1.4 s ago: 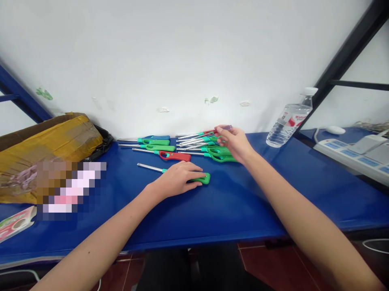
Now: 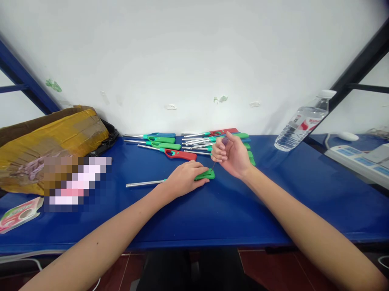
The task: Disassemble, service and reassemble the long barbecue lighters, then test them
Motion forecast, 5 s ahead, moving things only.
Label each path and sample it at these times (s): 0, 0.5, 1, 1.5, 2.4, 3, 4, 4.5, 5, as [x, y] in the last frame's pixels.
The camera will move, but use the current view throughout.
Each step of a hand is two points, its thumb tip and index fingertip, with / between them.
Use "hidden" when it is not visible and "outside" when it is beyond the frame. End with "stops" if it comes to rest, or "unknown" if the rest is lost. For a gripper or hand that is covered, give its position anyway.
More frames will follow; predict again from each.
left hand: [208, 181]/[210, 172] [208, 181]/[210, 172] [208, 181]/[210, 174] [208, 181]/[210, 174] [208, 181]/[210, 174] [207, 181]/[209, 174] [211, 170]/[195, 174] [218, 186]/[184, 197] [214, 181]/[187, 192]
right hand: [224, 129]/[225, 149] [226, 128]/[228, 147] [228, 129]/[230, 146] [222, 136]/[222, 155] [221, 135]/[216, 144] [217, 136]/[211, 148] [220, 131]/[216, 144] [218, 133]/[214, 146] [217, 133]/[213, 147]

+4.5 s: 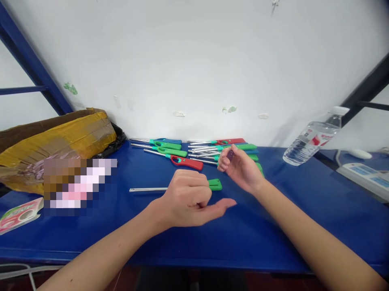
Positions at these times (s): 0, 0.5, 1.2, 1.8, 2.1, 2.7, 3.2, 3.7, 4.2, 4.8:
left hand: [232, 201]/[194, 211] [226, 195]/[197, 205] [210, 193]/[210, 183] [211, 192]/[210, 182] [212, 193]/[210, 182] [212, 193]/[210, 182] [212, 192]/[210, 182] [211, 192]/[210, 182] [212, 192]/[209, 181] [210, 189]/[206, 181]
right hand: [230, 143]/[224, 156] [229, 144]/[224, 158] [232, 143]/[226, 155] [231, 145]/[225, 154] [226, 154]/[222, 157] [230, 146]/[226, 157] [235, 146]/[234, 154] [230, 148]/[227, 156] [235, 141]/[224, 151] [228, 150]/[232, 154]

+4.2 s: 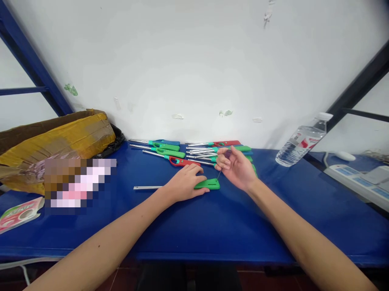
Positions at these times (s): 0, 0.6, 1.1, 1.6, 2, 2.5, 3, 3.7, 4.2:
right hand: [231, 143]/[221, 153] [224, 151]/[228, 155] [228, 149]/[224, 155] [226, 153]/[227, 158] [228, 147]/[223, 154] [226, 150]/[225, 154] [227, 147]/[224, 155] stops

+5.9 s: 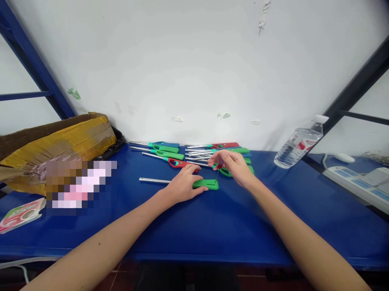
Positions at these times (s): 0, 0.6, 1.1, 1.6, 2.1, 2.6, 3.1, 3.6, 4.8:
green long barbecue lighter: [191, 184] [191, 183] [191, 183] [191, 180] [195, 166] [197, 164] [194, 168] [203, 160] [198, 166]
small screwdriver with purple handle: [219, 164] [227, 151] [215, 163] [211, 172] stops
left hand: [208, 190]/[204, 183] [207, 189]/[204, 178] [197, 190]/[196, 181] [197, 185]/[197, 176] [196, 175]/[195, 159] [190, 169]/[192, 157] [196, 174]/[197, 161] [188, 153]/[188, 154] [195, 155]/[201, 162]
right hand: [221, 151]/[212, 159] [231, 146]/[225, 149] [216, 162]/[214, 164] [213, 169]/[211, 166] [212, 172]/[205, 162] [214, 170]/[208, 152] [212, 174]/[199, 166] [206, 167]/[202, 169] [202, 171]/[202, 176]

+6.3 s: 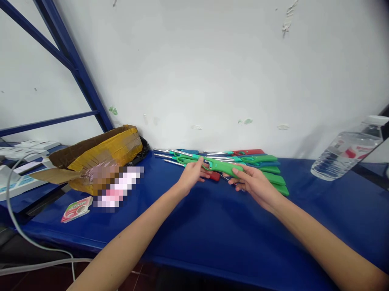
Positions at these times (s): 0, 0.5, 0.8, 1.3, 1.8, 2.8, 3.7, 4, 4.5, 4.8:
green long barbecue lighter: [210, 165] [211, 170] [203, 162] [181, 153] [181, 166] [170, 170] stops
red long barbecue lighter: [196, 169] [196, 169] [196, 169] [196, 169] [196, 169] [195, 168] [215, 183] [218, 196] [207, 191] [208, 190]
small screwdriver with purple handle: [229, 179] [229, 179] [229, 179] [232, 179] [232, 180] [229, 177] [238, 175] [241, 155] [242, 152] [256, 154]
left hand: [207, 158]/[210, 169] [216, 178]/[222, 166] [205, 167]/[213, 159] [184, 156]/[191, 152] [184, 173]/[192, 168] [201, 175]/[211, 170] [216, 190]/[235, 183] [221, 203]/[240, 202] [220, 199]/[228, 191] [216, 202]/[215, 182]
right hand: [229, 169]/[226, 167] [229, 168]/[225, 172] [230, 168]/[224, 167] [228, 177]/[223, 177] [226, 184]/[222, 186] [225, 186]/[220, 187] [237, 177]/[238, 178] [244, 161]/[243, 161] [247, 155]/[245, 156] [255, 151]/[252, 152]

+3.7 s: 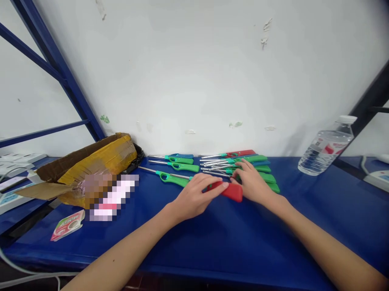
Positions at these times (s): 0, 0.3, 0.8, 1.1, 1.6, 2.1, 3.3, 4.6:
red long barbecue lighter: [211, 186] [215, 199] [205, 194] [205, 194] [206, 192] [203, 195] [206, 197] [205, 198]
small screwdriver with purple handle: [233, 176] [233, 157] [233, 154] [246, 155] [246, 165] [245, 171] [242, 175] [245, 175]
left hand: [212, 193]/[230, 185] [218, 205]/[236, 203] [217, 202]/[225, 193] [213, 205]/[211, 185] [211, 199]/[209, 186] [210, 187]/[208, 190] [220, 205]/[217, 194] [219, 204]/[217, 194]
right hand: [232, 178]/[233, 179] [237, 162]/[236, 163] [240, 157]/[238, 158] [247, 152]/[245, 154] [251, 153]/[249, 152] [249, 157]/[246, 156] [244, 162]/[243, 176] [249, 157]/[249, 174]

